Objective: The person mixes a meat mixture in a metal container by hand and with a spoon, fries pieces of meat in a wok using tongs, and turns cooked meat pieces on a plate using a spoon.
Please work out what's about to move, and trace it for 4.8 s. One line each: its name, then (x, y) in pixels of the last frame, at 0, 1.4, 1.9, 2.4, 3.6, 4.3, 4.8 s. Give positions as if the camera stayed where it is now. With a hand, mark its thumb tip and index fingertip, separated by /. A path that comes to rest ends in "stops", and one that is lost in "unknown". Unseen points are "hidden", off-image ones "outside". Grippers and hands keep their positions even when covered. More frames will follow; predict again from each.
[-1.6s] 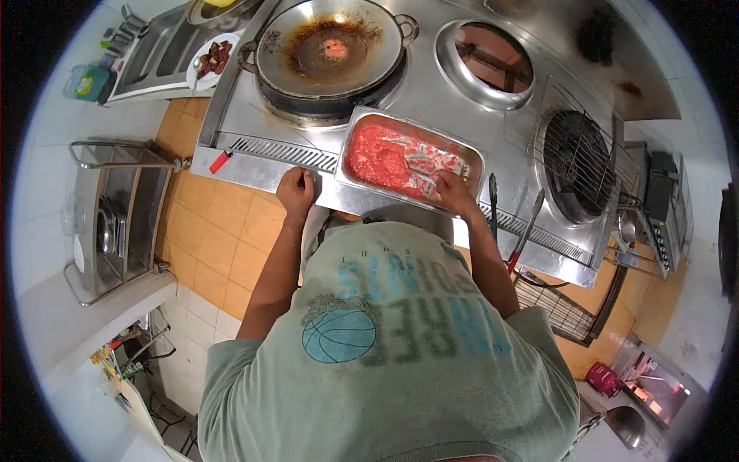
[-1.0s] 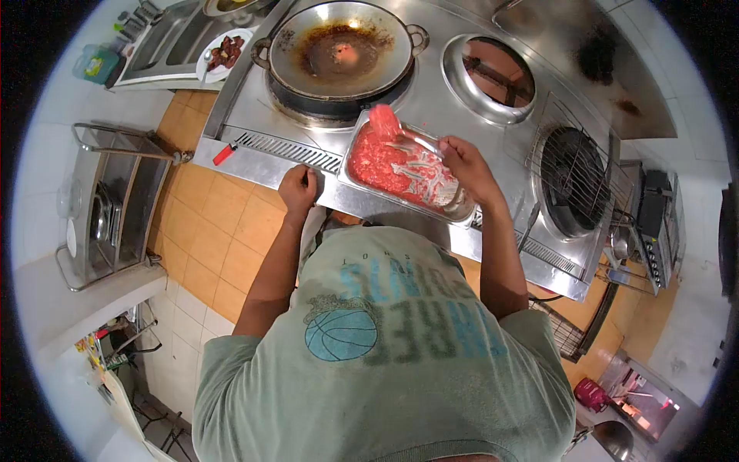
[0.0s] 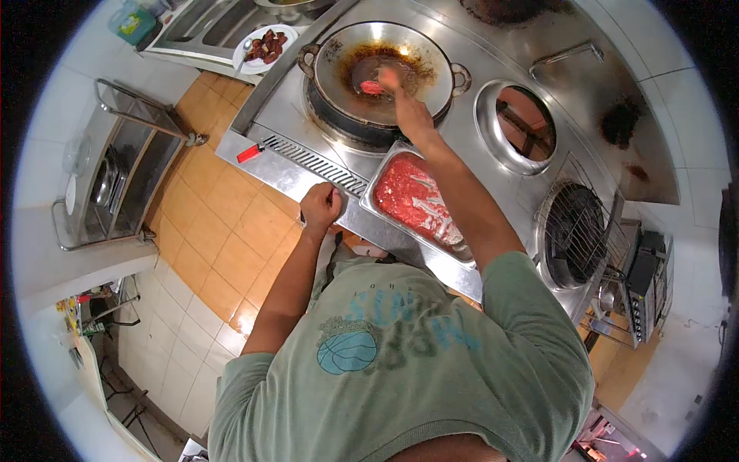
metal spoon: (387, 91) (385, 88) (385, 86) (386, 90) (470, 237) (461, 249) (461, 249)
red-handled metal tongs: (533, 302) (533, 302) (533, 302) (533, 302) (533, 302) (533, 277) (537, 238)
right hand: (402, 102)/(399, 95) (400, 95)/(400, 91) (401, 97)/(400, 91) (402, 95)/(401, 90) (476, 248)/(480, 241) (490, 304)/(523, 303) (506, 300)/(514, 285)

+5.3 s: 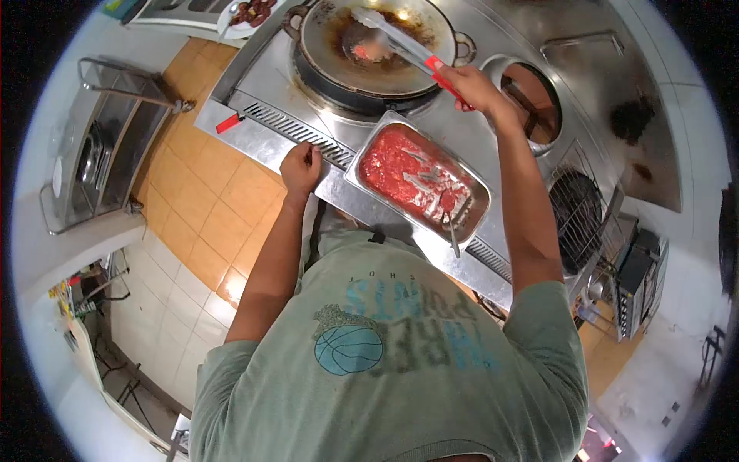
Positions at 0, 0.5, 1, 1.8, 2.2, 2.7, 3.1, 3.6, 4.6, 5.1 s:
red-handled metal tongs: (416, 54) (420, 52) (450, 70) (435, 71) (431, 64) (416, 34) (427, 18) (409, 17) (496, 157) (472, 260)
browned meat patty: (379, 47) (379, 47) (379, 47) (379, 47) (379, 47) (374, 20) (379, 13) (379, 18) (391, 45) (391, 45)
left hand: (316, 148)/(312, 155) (317, 147)/(312, 153) (318, 147)/(313, 153) (317, 147)/(312, 155) (318, 147)/(313, 154) (318, 147)/(313, 153) (317, 148)/(313, 151) (317, 148)/(312, 149) (319, 151)/(313, 160) (303, 159)/(308, 166)
right hand: (436, 64)/(447, 91) (443, 67)/(455, 89) (476, 98)/(465, 106) (462, 80)/(454, 92) (455, 77)/(441, 89) (446, 46)/(430, 58) (454, 24)/(440, 36) (430, 11)/(423, 27) (491, 202)/(491, 186) (454, 301)/(462, 286)

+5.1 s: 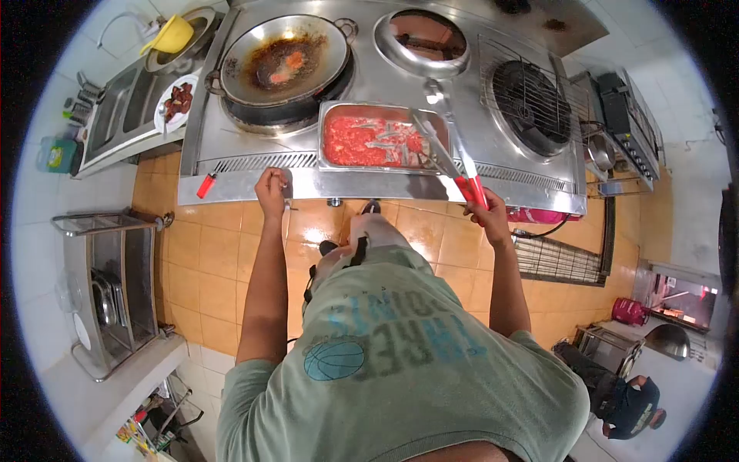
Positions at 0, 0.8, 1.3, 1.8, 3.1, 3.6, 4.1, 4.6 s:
red-handled metal tongs: (453, 156) (437, 152) (437, 143) (436, 143) (505, 196) (505, 182) (504, 198) (504, 198)
left hand: (276, 173)/(283, 176) (318, 279)/(322, 273) (364, 313)/(368, 307) (364, 299)/(368, 293) (355, 244)/(361, 246) (372, 243)/(375, 243) (390, 253)/(393, 252) (411, 262)/(411, 264)
right hand: (468, 207)/(467, 192) (466, 183)/(465, 154) (471, 152)/(470, 125) (471, 157)/(471, 131) (509, 230)/(528, 210) (508, 214)/(524, 187) (502, 160)/(507, 136) (467, 184)/(459, 169)

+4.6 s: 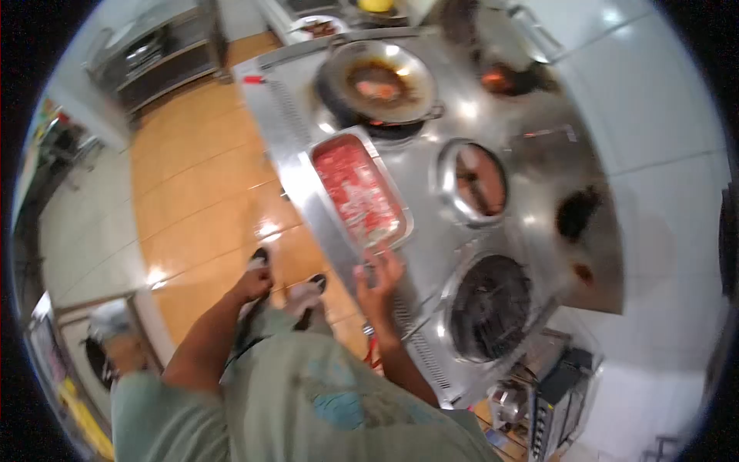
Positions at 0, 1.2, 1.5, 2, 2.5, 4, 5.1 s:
left hand: (270, 282)/(270, 284) (114, 303)/(116, 299) (111, 309)/(113, 305) (71, 350)/(72, 348) (67, 379)/(70, 378) (111, 166)/(110, 167) (232, 25)/(234, 25)
right hand: (356, 269)/(365, 253) (112, 268)/(110, 263) (115, 241)/(119, 239) (56, 277)/(56, 275) (57, 358)/(52, 353) (160, 165)/(162, 164) (286, 29)/(298, 33)

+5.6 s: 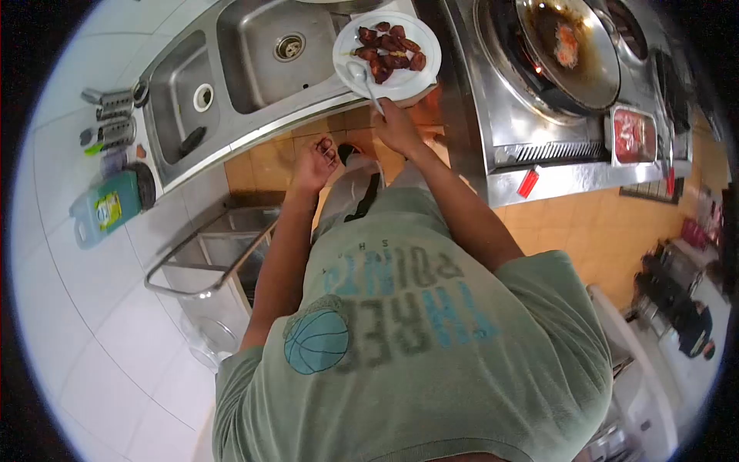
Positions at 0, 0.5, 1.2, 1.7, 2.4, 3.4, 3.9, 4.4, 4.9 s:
metal spoon: (366, 85) (404, 59) (408, 57) (393, 77) (407, 73) (408, 63) (405, 65) (412, 65) (411, 58)
left hand: (316, 139)/(322, 137) (337, 101)/(342, 104) (357, 93)/(361, 95) stops
right hand: (374, 114)/(378, 100) (415, 106)/(419, 80) (431, 101)/(423, 71) (413, 117)/(409, 92) (440, 100)/(421, 77) (441, 97)/(424, 72) (440, 106)/(424, 79) (436, 87)/(425, 69) (444, 97)/(431, 72)

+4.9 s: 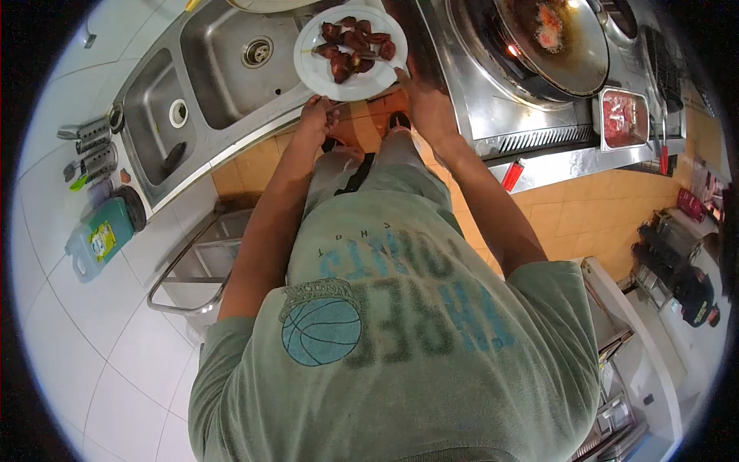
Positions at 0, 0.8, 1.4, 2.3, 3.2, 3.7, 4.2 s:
metal spoon: (379, 58) (388, 68) (377, 66) (380, 62) (371, 73) (385, 62) (384, 71)
right hand: (417, 96)/(401, 70) (409, 106)/(403, 83) (407, 105)/(395, 81) (408, 107)/(398, 78) (403, 114)/(392, 88) (412, 96)/(406, 77) (405, 96)/(406, 93)

